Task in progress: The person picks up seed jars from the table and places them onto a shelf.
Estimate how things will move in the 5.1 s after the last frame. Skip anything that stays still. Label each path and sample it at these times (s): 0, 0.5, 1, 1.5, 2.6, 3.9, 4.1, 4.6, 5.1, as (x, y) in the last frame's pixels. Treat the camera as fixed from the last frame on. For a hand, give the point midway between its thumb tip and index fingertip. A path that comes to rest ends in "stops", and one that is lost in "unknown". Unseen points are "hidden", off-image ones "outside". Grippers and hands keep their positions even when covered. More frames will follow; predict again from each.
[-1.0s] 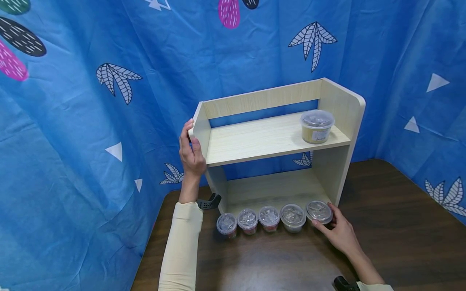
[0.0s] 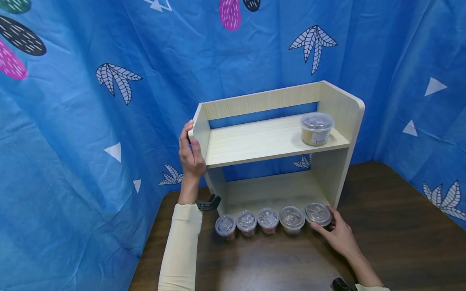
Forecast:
clear lidded jar of yellow seeds: (317, 217) (317, 216) (318, 216) (320, 215) (319, 211) (317, 205) (317, 204) (318, 201) (316, 199)
right hand: (322, 216) (322, 217) (323, 216) (325, 215) (324, 211) (323, 203) (324, 202) (324, 200) (322, 196)

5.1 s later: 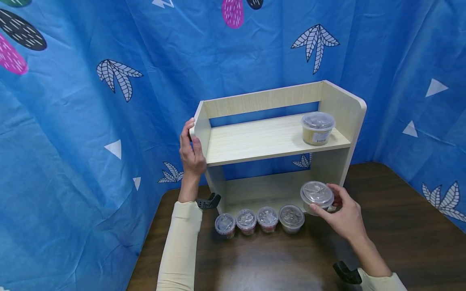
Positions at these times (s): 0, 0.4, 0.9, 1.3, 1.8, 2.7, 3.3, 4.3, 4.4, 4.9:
clear lidded jar of yellow seeds: (317, 198) (317, 195) (317, 191) (318, 187) (320, 181) (319, 173) (315, 167) (314, 157) (313, 156) (309, 153)
right hand: (322, 196) (323, 193) (324, 190) (326, 185) (327, 179) (326, 170) (322, 164) (320, 152) (320, 151) (316, 148)

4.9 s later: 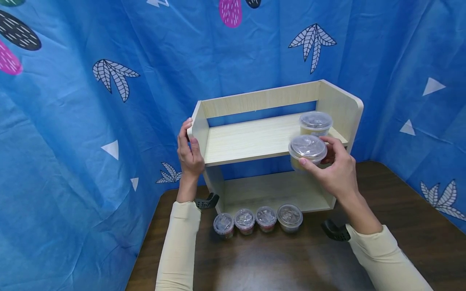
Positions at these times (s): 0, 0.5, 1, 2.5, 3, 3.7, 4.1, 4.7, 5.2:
clear lidded jar of yellow seeds: (307, 153) (303, 149) (294, 145) (279, 139) (276, 137) (274, 136) stops
right hand: (314, 148) (310, 142) (300, 139) (283, 133) (280, 132) (278, 130) (277, 129) (275, 129) (280, 129)

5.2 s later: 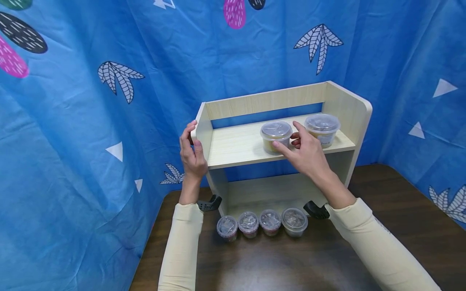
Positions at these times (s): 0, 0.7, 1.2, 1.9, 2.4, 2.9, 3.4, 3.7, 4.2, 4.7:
right hand: (286, 131) (295, 140) (297, 146) (304, 159) (308, 162) (309, 165) (310, 170) (310, 174) (311, 177) (311, 183)

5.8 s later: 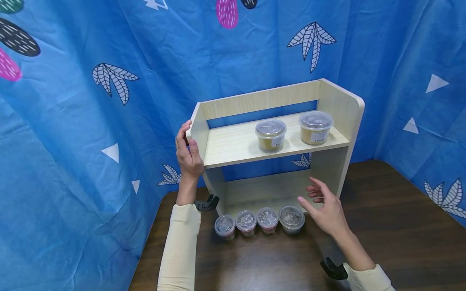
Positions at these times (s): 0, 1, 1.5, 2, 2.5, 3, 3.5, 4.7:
right hand: (306, 190) (305, 198) (304, 202) (303, 206) (300, 210) (298, 213) (298, 215) (296, 220)

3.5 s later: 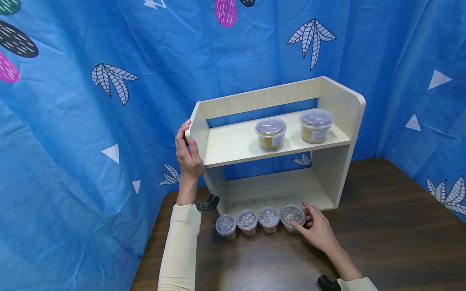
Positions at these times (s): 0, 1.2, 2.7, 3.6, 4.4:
clear lidded seed jar: (292, 218) (292, 218) (297, 215) (299, 212) (299, 210)

